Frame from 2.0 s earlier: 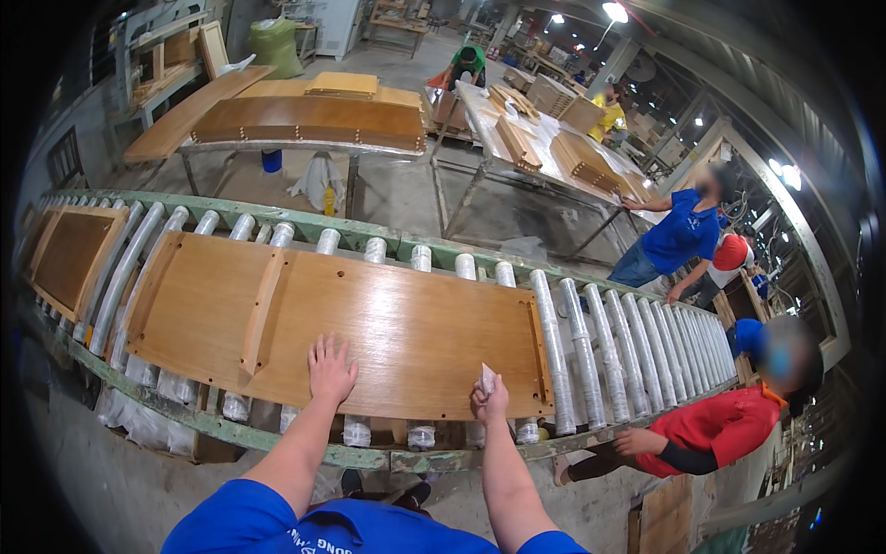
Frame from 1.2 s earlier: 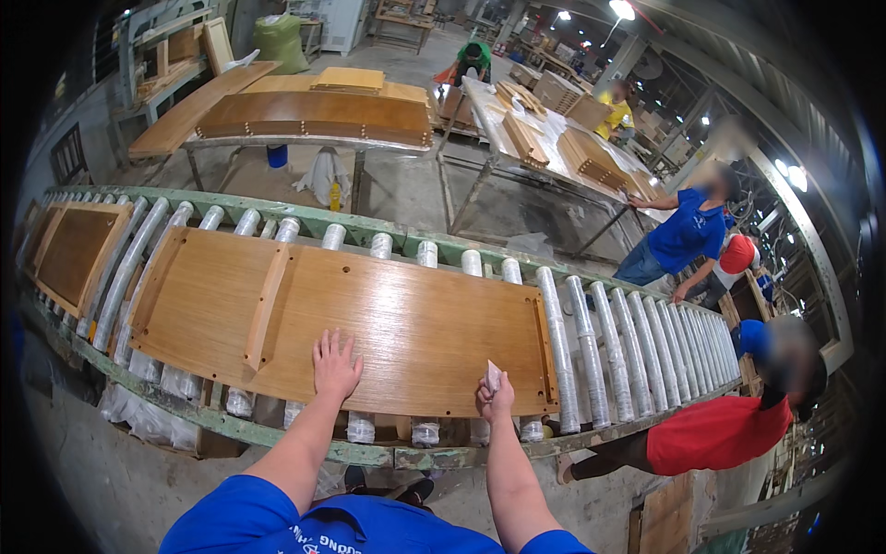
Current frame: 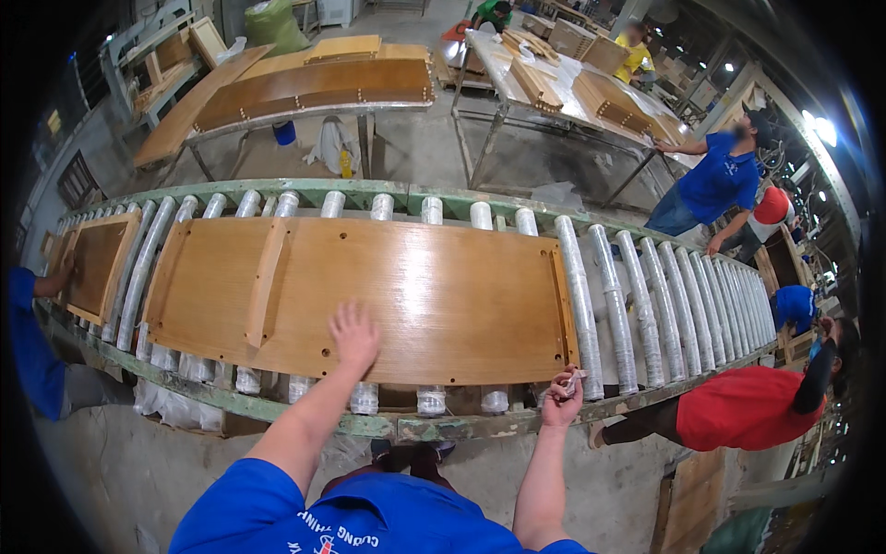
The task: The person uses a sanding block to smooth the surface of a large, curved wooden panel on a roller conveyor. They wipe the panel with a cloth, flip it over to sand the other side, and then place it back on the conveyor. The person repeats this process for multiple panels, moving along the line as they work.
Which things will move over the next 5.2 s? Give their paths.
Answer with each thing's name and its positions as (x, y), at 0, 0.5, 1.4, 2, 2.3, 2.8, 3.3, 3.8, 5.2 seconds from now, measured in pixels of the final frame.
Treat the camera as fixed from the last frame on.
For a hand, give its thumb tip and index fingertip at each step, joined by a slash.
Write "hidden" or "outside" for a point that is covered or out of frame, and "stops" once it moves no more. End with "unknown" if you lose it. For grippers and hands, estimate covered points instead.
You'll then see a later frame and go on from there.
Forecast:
folded white sandpaper: (573, 381) (582, 341) (573, 265) (562, 263) (562, 270) (572, 324) (576, 371) (591, 277) (569, 280)
left hand: (381, 324)/(373, 303) (421, 335)/(420, 313) (412, 339)/(413, 316) stops
right hand: (582, 379)/(578, 365) (591, 335)/(585, 329) (578, 256)/(574, 257) (567, 255)/(567, 263) (566, 263)/(569, 273) (574, 318)/(576, 330) (582, 366)/(583, 373) (596, 276)/(590, 269) (572, 270)/(575, 274)

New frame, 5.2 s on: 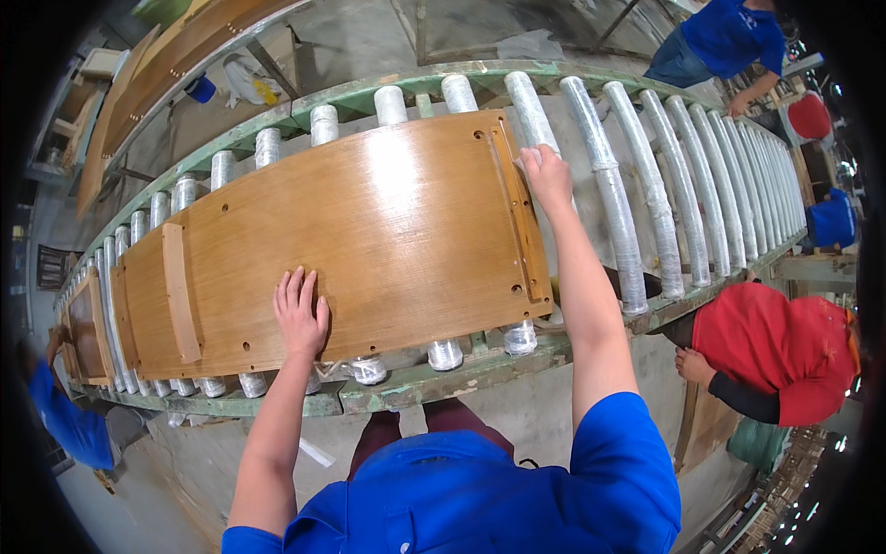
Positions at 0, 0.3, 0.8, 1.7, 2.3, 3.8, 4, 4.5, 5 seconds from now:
large wooden panel with three cleats: (318, 247) (318, 247) (318, 247) (327, 240) (352, 234) (404, 219) (401, 222) (391, 233) (395, 235)
folded white sandpaper: (525, 163) (534, 204) (537, 219) (561, 296) (453, 263) (335, 330) (345, 338) (318, 174) (324, 165)
left hand: (320, 299)/(312, 274) (320, 299)/(312, 273) (321, 297)/(312, 272) (329, 293)/(320, 269) (267, 280)/(255, 262) (277, 306)/(259, 286) stops
right hand: (524, 150)/(533, 152) (536, 192)/(544, 193) (541, 208)/(548, 211) (560, 295)/(569, 294) (467, 263)/(439, 253) (330, 329)/(342, 326) (357, 322)/(356, 325) (322, 162)/(333, 162) (318, 157)/(336, 161)

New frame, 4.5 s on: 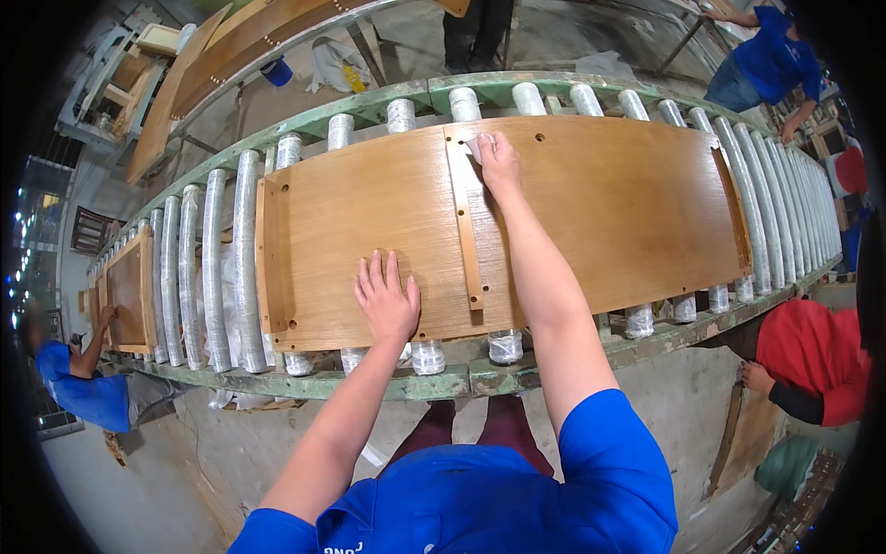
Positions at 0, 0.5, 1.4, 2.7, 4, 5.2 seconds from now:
large wooden panel with three cleats: (505, 224) (507, 226) (517, 229) (431, 242) (397, 236) (396, 240)
folded white sandpaper: (475, 147) (480, 140) (506, 284) (337, 264) (272, 184) (273, 189)
left hand: (412, 279)/(393, 253) (414, 279)/(395, 253) (413, 274)/(394, 249) (387, 289)/(373, 262) stops
right hand: (485, 135)/(489, 139) (477, 130)/(490, 139) (506, 271)/(514, 276) (337, 248)/(322, 252) (262, 187)/(274, 171) (261, 190)/(276, 174)

